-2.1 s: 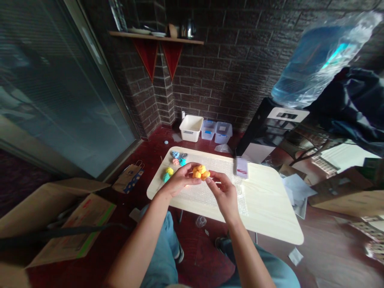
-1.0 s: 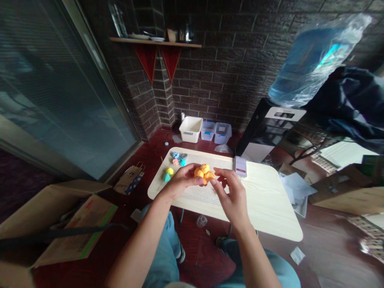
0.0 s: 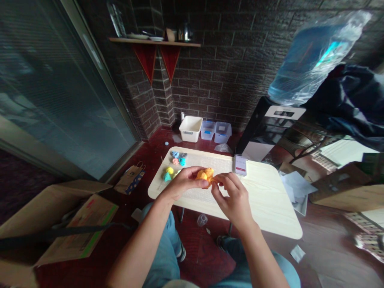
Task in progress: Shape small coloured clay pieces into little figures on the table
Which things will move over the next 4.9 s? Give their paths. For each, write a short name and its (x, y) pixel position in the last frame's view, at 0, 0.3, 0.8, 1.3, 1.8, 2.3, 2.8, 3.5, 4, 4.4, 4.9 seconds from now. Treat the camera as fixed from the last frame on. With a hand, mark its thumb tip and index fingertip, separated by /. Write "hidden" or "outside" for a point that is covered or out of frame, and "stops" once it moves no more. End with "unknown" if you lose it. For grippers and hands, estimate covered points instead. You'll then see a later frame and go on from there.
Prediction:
large orange clay lump: (205, 175) (204, 173) (203, 175) (204, 176) (203, 174) (204, 176) (206, 175) (206, 175) (189, 176) (182, 172) (175, 168)
left hand: (209, 183)/(210, 171) (209, 179)/(207, 171) (210, 183)/(207, 170) (211, 186)/(208, 172) (209, 179)/(207, 170) (212, 184)/(210, 173) (211, 178)/(209, 171) (214, 180)/(210, 173) (192, 173)/(192, 173) unknown
right hand: (215, 183)/(212, 182) (215, 183)/(213, 178) (213, 182)/(213, 179) (215, 183)/(213, 183) (214, 183)/(213, 181) (216, 187)/(213, 186) (215, 186)/(214, 180) (217, 184)/(217, 187) (223, 180)/(221, 179) (222, 178)/(221, 176) (222, 179)/(220, 176)

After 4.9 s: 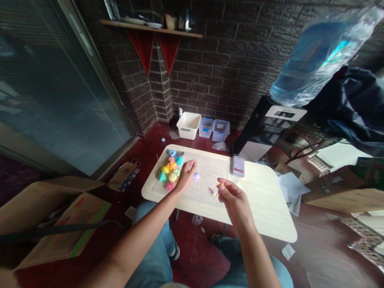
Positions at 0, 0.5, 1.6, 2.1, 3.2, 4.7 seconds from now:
small orange clay piece: (221, 186) (208, 201) hidden hidden hidden hidden
left hand: (196, 164)/(197, 162) (213, 180)/(227, 184) (207, 188)/(222, 177) (210, 192)/(226, 181) (208, 185)/(228, 174) (195, 195)/(211, 174)
right hand: (221, 186)/(219, 181) (214, 200)/(208, 192) (200, 199)/(208, 174) (194, 207)/(201, 180) (195, 202)/(205, 172) (195, 204)/(200, 176)

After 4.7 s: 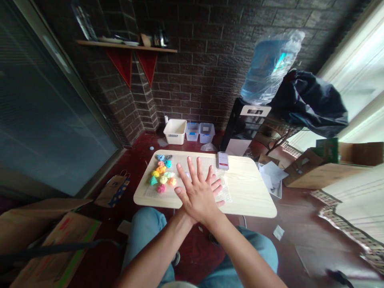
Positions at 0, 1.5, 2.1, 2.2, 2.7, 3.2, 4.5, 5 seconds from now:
left hand: (178, 181)/(191, 163) (187, 174)/(200, 161) unknown
right hand: (179, 188)/(180, 165) (186, 190)/(188, 168) unknown

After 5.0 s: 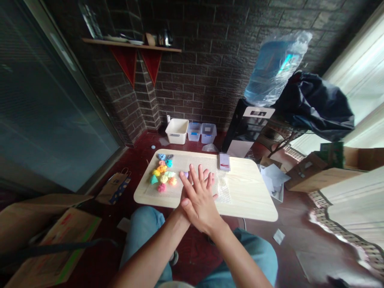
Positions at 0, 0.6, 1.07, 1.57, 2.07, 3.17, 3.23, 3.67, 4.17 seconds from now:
small orange clay piece: hidden (200, 196) (195, 195) (188, 210) (207, 187) stops
left hand: (188, 175)/(201, 166) (198, 178)/(208, 176) (194, 177)/(205, 172) (190, 192)/(200, 192) (183, 197)/(188, 197) (185, 202)/(187, 202) (185, 202)/(187, 202) (183, 202)/(186, 201) (164, 178)/(167, 180)
right hand: (182, 197)/(183, 172) (227, 166)/(212, 157) (210, 176)/(206, 173) (188, 212)/(184, 209) (207, 185)/(207, 185) unknown

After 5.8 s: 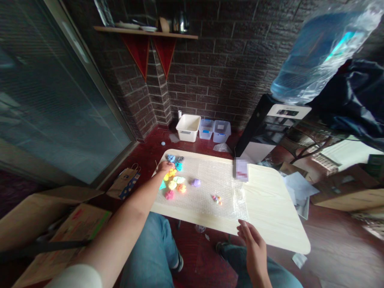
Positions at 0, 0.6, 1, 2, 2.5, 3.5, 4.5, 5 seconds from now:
pale pink clay lump: hidden (166, 163) (183, 175) (209, 234) (212, 239) (214, 242) (217, 242) (217, 238)
right hand: (243, 224)/(239, 222) (241, 224)/(238, 223) (231, 220)/(228, 217) (217, 236)/(216, 234) (219, 239)/(221, 227) (231, 247)/(228, 242) (232, 243)/(227, 240) (235, 236)/(230, 239)

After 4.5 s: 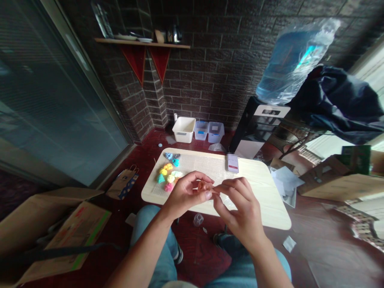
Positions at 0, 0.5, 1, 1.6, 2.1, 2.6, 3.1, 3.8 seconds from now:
left hand: (211, 194)/(211, 183) (210, 188)/(209, 181) (211, 187)/(209, 179) (212, 190)/(211, 183) (210, 183)/(208, 178) (213, 189)/(210, 182) (209, 185)/(208, 180) (210, 183)/(207, 179)

